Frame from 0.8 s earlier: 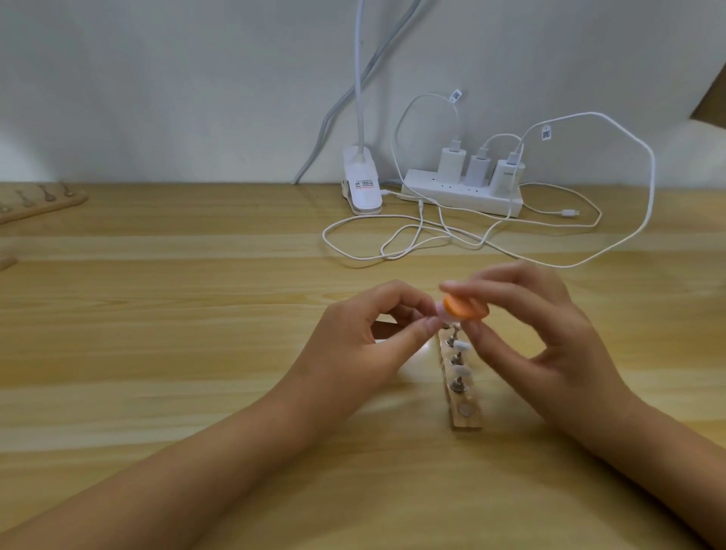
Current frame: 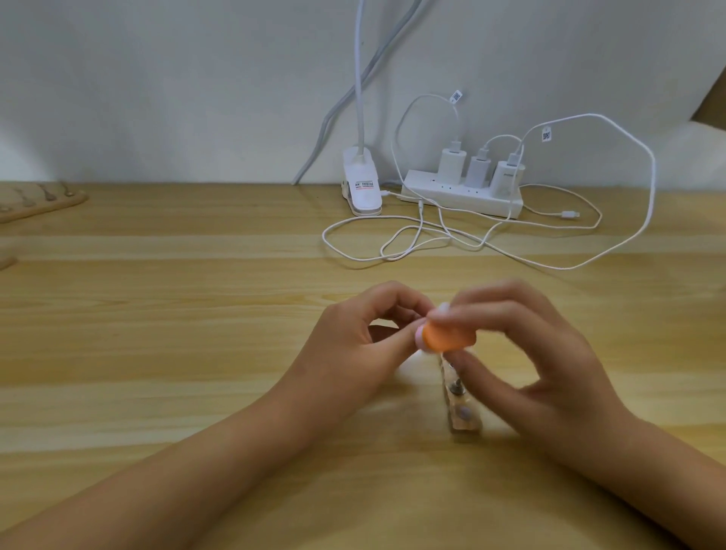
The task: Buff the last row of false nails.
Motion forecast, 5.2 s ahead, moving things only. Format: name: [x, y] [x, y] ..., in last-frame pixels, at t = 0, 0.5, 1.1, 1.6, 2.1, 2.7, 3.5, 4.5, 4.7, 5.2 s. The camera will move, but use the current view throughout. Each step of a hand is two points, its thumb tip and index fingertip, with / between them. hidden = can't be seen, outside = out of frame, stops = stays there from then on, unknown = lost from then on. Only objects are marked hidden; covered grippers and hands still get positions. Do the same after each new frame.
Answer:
orange and pink nail buffer: [446, 336] [484, 287] [460, 316] [459, 320] [461, 310] [461, 298] [463, 297] [474, 287] [456, 313] [460, 302]
right hand: [451, 344]/[437, 310] [474, 301]/[483, 276] [459, 330]/[468, 300] [456, 333]/[464, 300] [457, 327]/[450, 292] [456, 319]/[464, 288] [453, 310]/[456, 282] [471, 306]/[473, 270] [460, 322]/[450, 293] [451, 320]/[455, 292]

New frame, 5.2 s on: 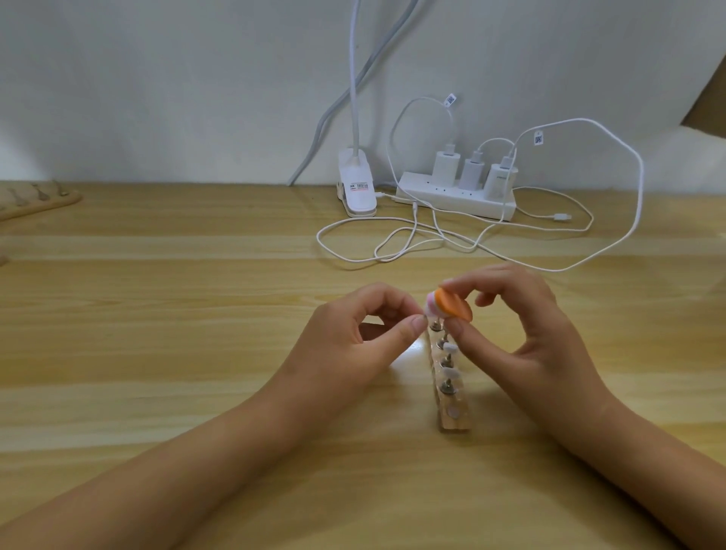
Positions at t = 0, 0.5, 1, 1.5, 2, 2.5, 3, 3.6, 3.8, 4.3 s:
orange and pink nail buffer: [450, 304] [459, 303] [444, 321] [473, 286] [448, 305] [463, 288] [453, 326] [500, 275] [488, 282] [488, 296]
white false nail on a metal stand: [429, 307] [425, 306] [423, 302] [427, 302] [423, 301] [427, 305] [443, 334] [465, 374] [477, 415] [460, 399]
left hand: [429, 322]/[427, 324] [421, 316]/[421, 322] [424, 314]/[422, 316] [431, 308]/[427, 309] [425, 314]/[426, 312] [432, 317]/[431, 315] [432, 339]/[437, 333] [470, 373]/[458, 373] [473, 410]/[463, 403] [457, 406]/[448, 400]
right hand: [441, 321]/[445, 293] [452, 316]/[460, 294] [436, 334]/[450, 310] [466, 304]/[473, 271] [444, 326]/[449, 284] [454, 304]/[460, 275] [455, 332]/[432, 304] [489, 290]/[489, 265] [483, 296]/[479, 270] [471, 305]/[474, 281]

